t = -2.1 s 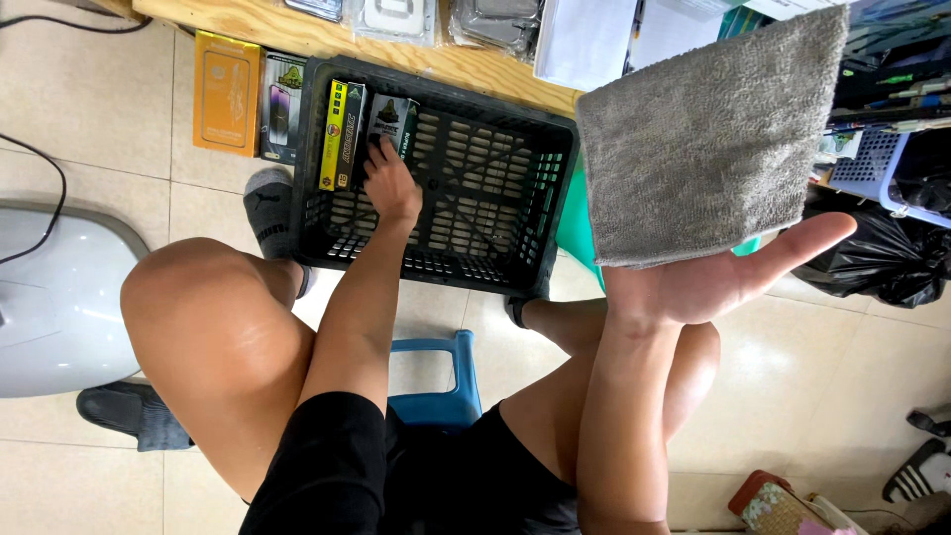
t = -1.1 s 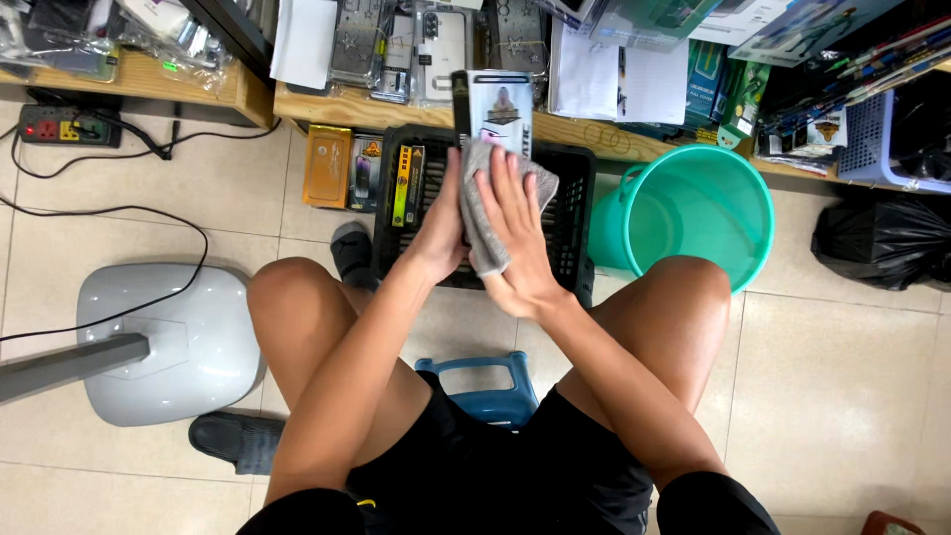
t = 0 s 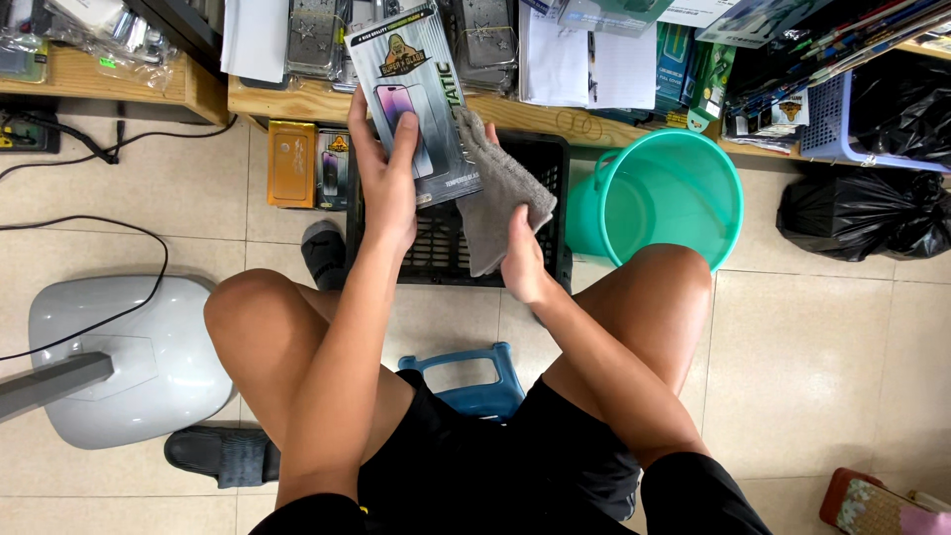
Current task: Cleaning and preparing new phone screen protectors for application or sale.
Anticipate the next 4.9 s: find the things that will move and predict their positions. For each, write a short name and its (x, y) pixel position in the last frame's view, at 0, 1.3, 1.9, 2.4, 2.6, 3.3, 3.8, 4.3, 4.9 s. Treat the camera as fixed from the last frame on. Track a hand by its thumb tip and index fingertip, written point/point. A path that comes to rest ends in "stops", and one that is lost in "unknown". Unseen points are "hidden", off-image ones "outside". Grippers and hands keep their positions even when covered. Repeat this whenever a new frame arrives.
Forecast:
gray cleaning cloth: (499, 193) (509, 210) (469, 178) (556, 96) (596, 119) (520, 186) (615, 108) (452, 187) (540, 195)
silver and black screen protector box: (413, 107) (450, 113) (453, 144) (507, 214) (487, 179) (468, 171) (510, 239) (404, 152) (399, 109)
left hand: (407, 118)/(362, 85) (417, 123)/(421, 103) (422, 131)/(437, 105) (509, 176)/(523, 140) (440, 138)/(451, 87) (466, 136)/(422, 94) (524, 203)/(512, 142) (381, 131)/(363, 158) (387, 101)/(292, 85)
right hand: (510, 229)/(519, 195) (450, 215)/(460, 183) (465, 227)/(452, 154) (560, 117)/(560, 58) (636, 123)/(607, 102) (498, 203)/(518, 146) (652, 125)/(611, 98) (435, 234)/(449, 163) (608, 181)/(596, 167)

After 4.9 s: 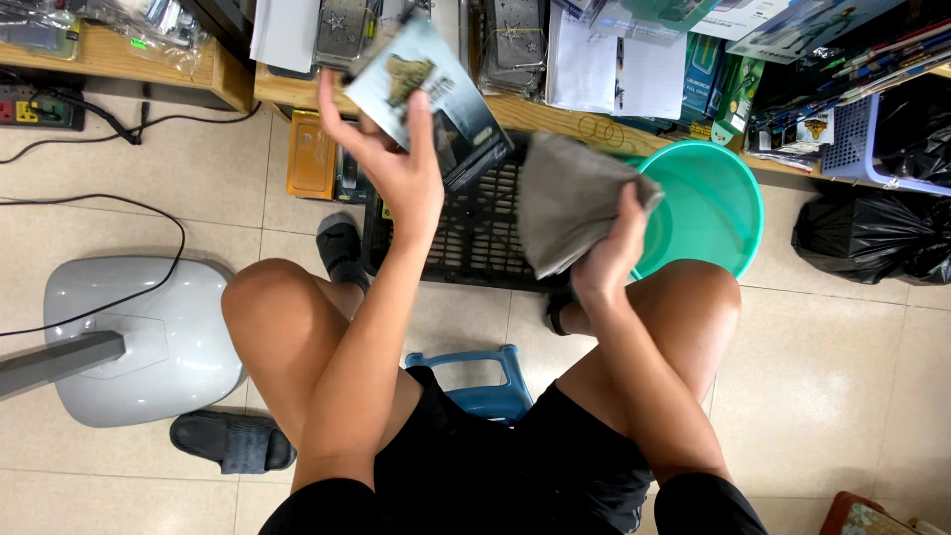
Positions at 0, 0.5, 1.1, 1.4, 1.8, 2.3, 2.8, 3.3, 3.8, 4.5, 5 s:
gray cleaning cloth: (576, 201) (562, 168) (738, 188) (742, 218) (718, 237) (660, 223) stops
silver and black screen protector box: (431, 107) (498, 183) (533, 164) (539, 163) (552, 168) (550, 169) (537, 170) (495, 163) (502, 168) (513, 169) (516, 170)
left hand: (420, 98)/(328, 78) (517, 171)/(515, 167) (537, 170)/(522, 157) (542, 179)/(520, 158) (552, 180)/(531, 162) (548, 180)/(527, 165) (529, 173)/(519, 110) (514, 191)/(492, 112) (485, 203)/(506, 129) (521, 212)/(536, 172) (522, 204)/(529, 173)
right hand: (632, 189)/(618, 175) (542, 219)/(531, 151) (712, 133)/(721, 162) (784, 160)/(768, 179) (742, 173)/(736, 186) (753, 180)/(746, 177) (548, 179)/(564, 149) (508, 185)/(522, 166) (522, 189)/(534, 136) (539, 203)/(559, 144) (537, 204)/(551, 150)

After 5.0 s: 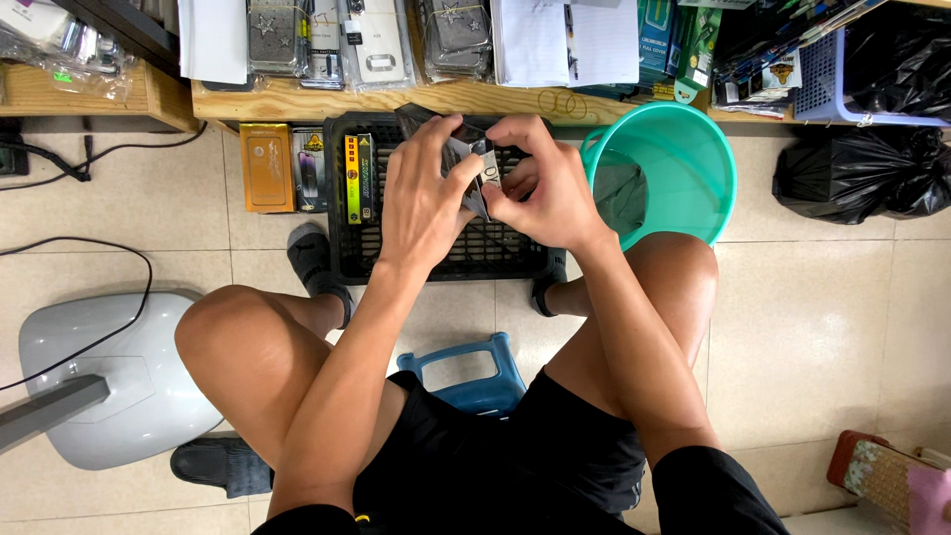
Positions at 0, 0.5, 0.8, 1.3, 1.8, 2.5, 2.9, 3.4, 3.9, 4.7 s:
silver and black screen protector box: (464, 158) (447, 159) (446, 171) (451, 152) (486, 153) (461, 152) (433, 137) (440, 148) (455, 149) (395, 140)
stack of white protector sleeves: hidden hidden hidden hidden hidden (464, 144) (436, 133) (446, 144) (461, 145) (462, 149)
left hand: (480, 191)/(476, 160) (466, 185)/(472, 161) (461, 203)/(478, 156) (470, 193)/(482, 138) (486, 186)/(481, 109) (473, 184)/(435, 98) (481, 179)/(395, 83) (488, 193)/(414, 100) (494, 190)/(431, 93) (431, 153)/(464, 125)
right hand: (491, 191)/(496, 132) (484, 187)/(486, 143) (504, 183)/(503, 150) (510, 167)/(489, 153) (516, 150)/(509, 110) (469, 172)/(477, 110) (462, 187)/(469, 110) (458, 195)/(464, 130) (472, 203)/(477, 141) (470, 157)/(468, 146)

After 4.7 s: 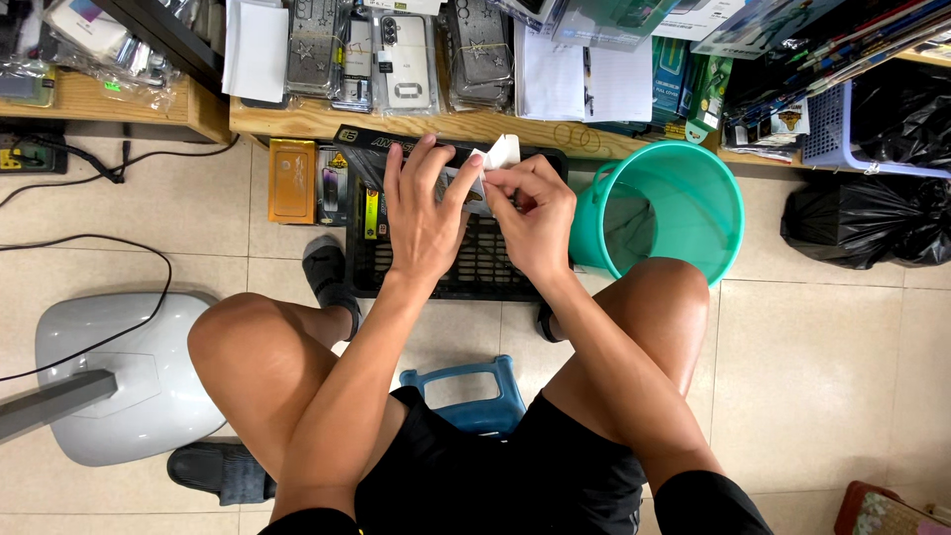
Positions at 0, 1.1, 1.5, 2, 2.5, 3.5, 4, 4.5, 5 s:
silver and black screen protector box: (416, 163) (426, 156) (426, 153) (423, 157) (427, 158) (431, 148) (411, 135) (386, 125) (414, 137)
stack of white protector sleeves: (478, 175) (468, 172) (463, 181) (457, 181) (467, 184) (467, 177) (477, 201) (608, 101) (595, 105)
left hand: (448, 177)/(482, 153) (475, 171)/(453, 153) (472, 177)/(455, 165) (464, 174)/(438, 161) (470, 184)/(464, 170) (460, 172)/(443, 141) (456, 169)/(436, 140) (426, 134)/(356, 109) (452, 145)/(372, 99)
right hand: (486, 183)/(484, 173) (488, 187)/(482, 172) (477, 194)/(476, 192) (474, 196)/(471, 185) (484, 195)/(481, 185) (488, 193)/(488, 187) (478, 221)/(506, 224) (650, 136)/(645, 124) (639, 137)/(636, 126)

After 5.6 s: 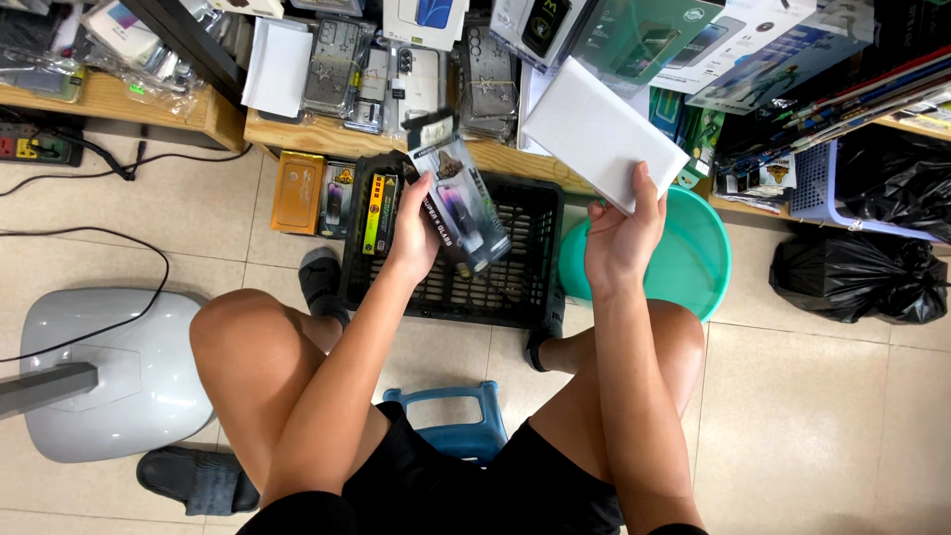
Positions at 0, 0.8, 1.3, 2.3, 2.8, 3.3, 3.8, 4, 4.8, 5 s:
silver and black screen protector box: (459, 198) (418, 255) (396, 267) (406, 275) stops
stack of white protector sleeves: (603, 134) (562, 178) (493, 153) (486, 148) (447, 190) (417, 158) (474, 143) (474, 125) (436, 121) (437, 118)
left hand: (428, 175)/(430, 158) (397, 260)/(378, 260) (381, 267)/(372, 281) (417, 197)/(387, 180) (465, 247)/(434, 149) (409, 145)/(400, 106) (469, 149)/(477, 136) (476, 141)/(483, 136) (412, 127)/(428, 136) (368, 117)/(422, 127)
right hand: (643, 164)/(643, 163) (606, 193)/(616, 187) (548, 165)/(560, 163) (524, 146)/(541, 153) (448, 190)/(459, 184) (466, 187)/(468, 161) (480, 190)/(475, 200) (500, 182)/(495, 192) (485, 160)/(480, 164) (493, 162)/(486, 166)

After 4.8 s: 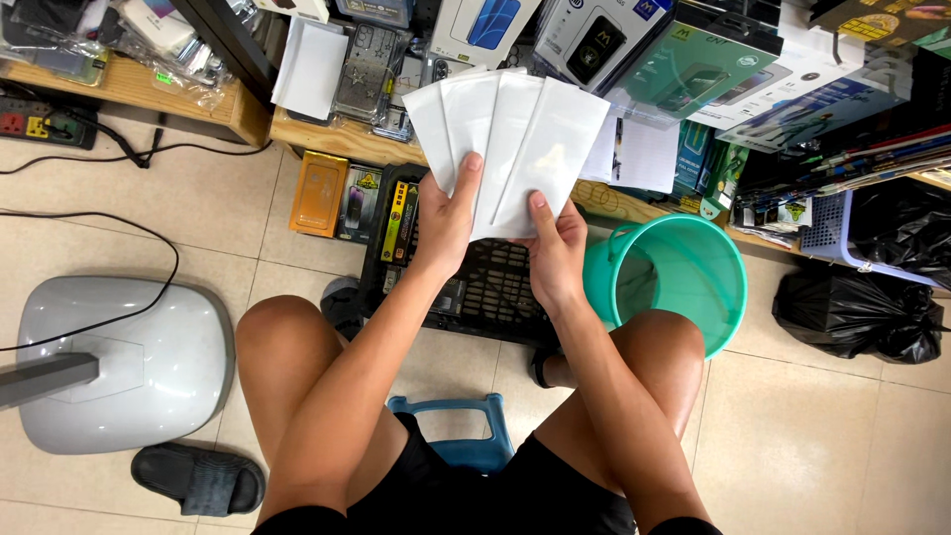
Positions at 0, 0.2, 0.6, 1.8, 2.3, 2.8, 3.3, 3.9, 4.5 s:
stack of white protector sleeves: (502, 152) (504, 150) (486, 164) (453, 284) (447, 301) (446, 286) stops
single white protector sleeve: hidden hidden hidden hidden hidden (494, 165) (487, 213) (516, 223) (529, 234)
black glass screen protector: hidden hidden hidden hidden hidden hidden hidden (559, 217) (607, 187)
left hand: (472, 153)/(484, 162) (434, 142)/(483, 154) (516, 177)/(454, 137) (423, 151)/(373, 124) (438, 164)/(398, 135) (471, 163)/(404, 135) (523, 186)/(491, 162) (518, 247)/(540, 182) (558, 289)/(544, 197)
right hand: (535, 188)/(528, 191) (542, 190)/(532, 192) (497, 214)/(515, 203) (465, 280)/(467, 272) (451, 284)/(453, 288) (527, 197)/(520, 196) (484, 276)/(497, 245) (565, 210)/(561, 210) (613, 226)/(605, 161)

